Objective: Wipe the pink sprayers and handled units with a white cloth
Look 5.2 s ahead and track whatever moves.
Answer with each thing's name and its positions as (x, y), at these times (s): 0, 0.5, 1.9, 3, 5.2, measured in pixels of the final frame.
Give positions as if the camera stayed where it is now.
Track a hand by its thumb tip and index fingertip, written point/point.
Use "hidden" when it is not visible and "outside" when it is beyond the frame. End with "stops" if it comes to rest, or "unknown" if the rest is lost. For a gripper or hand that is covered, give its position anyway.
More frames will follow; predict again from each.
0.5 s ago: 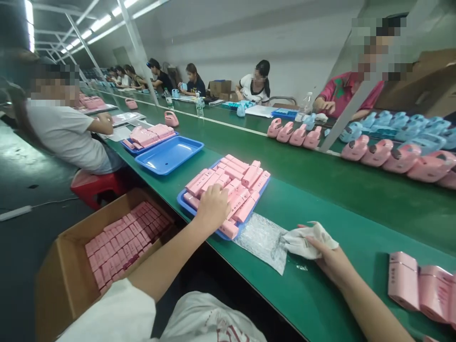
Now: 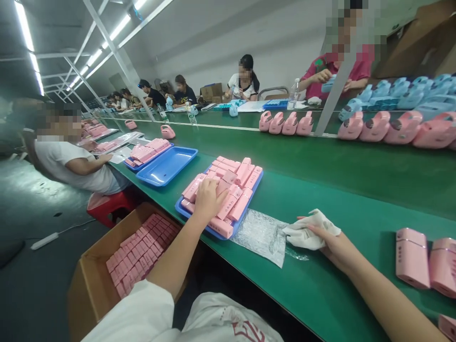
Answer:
white cloth: (311, 231) (309, 231) (329, 239) (300, 223) (283, 239)
pink rectangular sprayer: (224, 186) (236, 200) (277, 233) (274, 240) hidden
left hand: (227, 190)/(222, 185) (231, 204)/(243, 209) (270, 228)/(285, 241) (262, 217)/(286, 243) unknown
right hand: (305, 222)/(297, 218) (308, 218)/(299, 214) (317, 215)/(315, 229) (296, 235)/(284, 222) (284, 255)/(268, 246)

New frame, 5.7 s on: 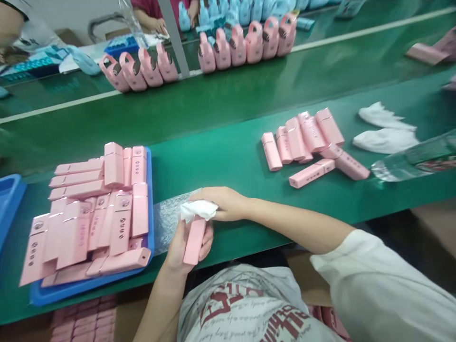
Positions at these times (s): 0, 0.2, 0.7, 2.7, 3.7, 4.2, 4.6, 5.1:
white cloth: (198, 209) (204, 191) (248, 137) (212, 182) (215, 186) (199, 198) (195, 210) (204, 184)
pink rectangular sprayer: (195, 239) (199, 233) (256, 165) (259, 163) stops
pink rectangular sprayer: (113, 164) (113, 164) (113, 164) (214, 217) (182, 242) (190, 239) (188, 257) (194, 233)
left hand: (188, 213)/(206, 233) (188, 215)/(210, 221) (199, 227)/(207, 217) (201, 239)/(205, 223) (153, 222)/(196, 235) (171, 217)/(205, 224) (179, 211)/(197, 239) (177, 214)/(205, 224)
right hand: (199, 219)/(190, 209) (200, 208)/(204, 203) (254, 147)/(261, 147) (210, 166)/(209, 175) (211, 178)/(207, 178) (198, 210)/(189, 199) (196, 225)/(182, 228) (206, 198)/(199, 192)

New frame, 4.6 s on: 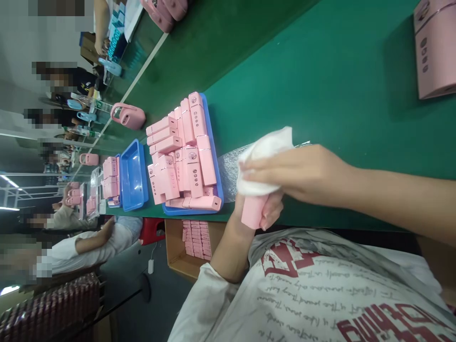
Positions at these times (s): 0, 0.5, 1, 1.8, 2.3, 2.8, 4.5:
white cloth: (264, 160) (283, 115) (253, 164) outside hidden hidden hidden
pink rectangular sprayer: (254, 204) (258, 185) (256, 202) (257, 183) (261, 188) stops
left hand: (241, 162)/(266, 194) (239, 165)/(278, 179) (250, 162)/(266, 189) (256, 175)/(273, 162) (265, 184)/(275, 160) (268, 184)/(275, 160) (267, 179)/(274, 157)
right hand: (265, 179)/(247, 182) (286, 140)/(273, 132) (260, 174)/(244, 175) outside unknown

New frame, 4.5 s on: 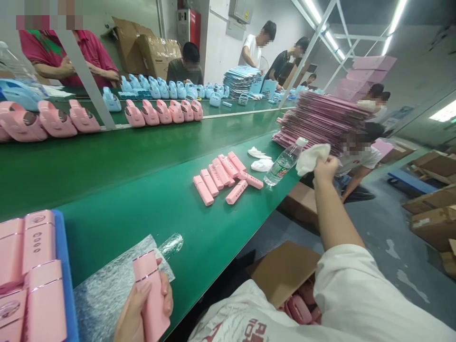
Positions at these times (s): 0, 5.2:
white cloth: (312, 159) (141, 322)
pink rectangular sprayer: (151, 294) (150, 270)
left hand: (156, 273)/(159, 256) (142, 275)/(160, 268)
right hand: (313, 151)/(315, 149) (160, 315)/(137, 328)

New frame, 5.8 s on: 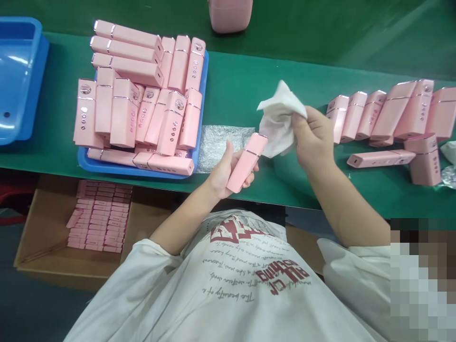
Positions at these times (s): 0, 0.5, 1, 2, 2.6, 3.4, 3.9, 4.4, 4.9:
white cloth: (280, 118) (274, 117) (250, 152) (257, 139) (277, 152) outside (305, 49) (258, 163) (372, 114)
pink rectangular sprayer: (247, 162) (246, 157) hidden hidden (259, 163) (306, 115) (338, 81) stops
pink handled unit: (230, 13) (230, 13) (230, 13) (230, 13) (230, 13) outside (275, 62) (237, 134) (252, 144)
left hand: (227, 132)/(259, 155) (246, 140)/(253, 151) (215, 136)/(252, 150) unknown
right hand: (290, 119)/(278, 118) (282, 137)/(271, 120) (250, 171)/(238, 167) (260, 158)/(245, 157) (262, 142)/(258, 137) outside (285, 26)/(297, 36) (239, 137)/(245, 144) (411, 85)/(369, 84)

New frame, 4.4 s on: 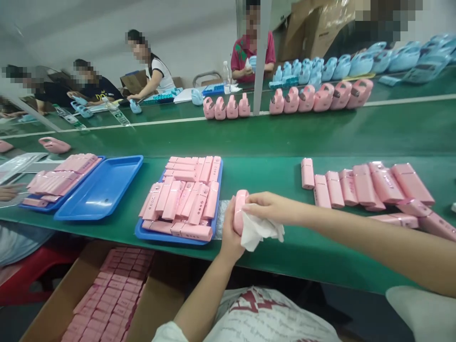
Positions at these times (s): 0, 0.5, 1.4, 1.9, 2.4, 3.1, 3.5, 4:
white cloth: (258, 230) (325, 196) (322, 205) (327, 216) (376, 196) (366, 264) (352, 238) (337, 235)
pink handled unit: (242, 211) (253, 217) (266, 215) stops
left hand: (256, 226)/(236, 198) (252, 229)/(244, 208) (296, 174)/(293, 187) (289, 161)/(282, 174) (313, 194)/(305, 202) (314, 277)/(308, 280) (313, 208)/(301, 212) (303, 227)/(293, 231)
right hand: (243, 213)/(248, 216) (332, 183)/(316, 179) (349, 203)/(339, 207) (383, 208)/(356, 189) (455, 212)/(424, 210) outside (420, 214)/(412, 226) (384, 232)/(371, 227)

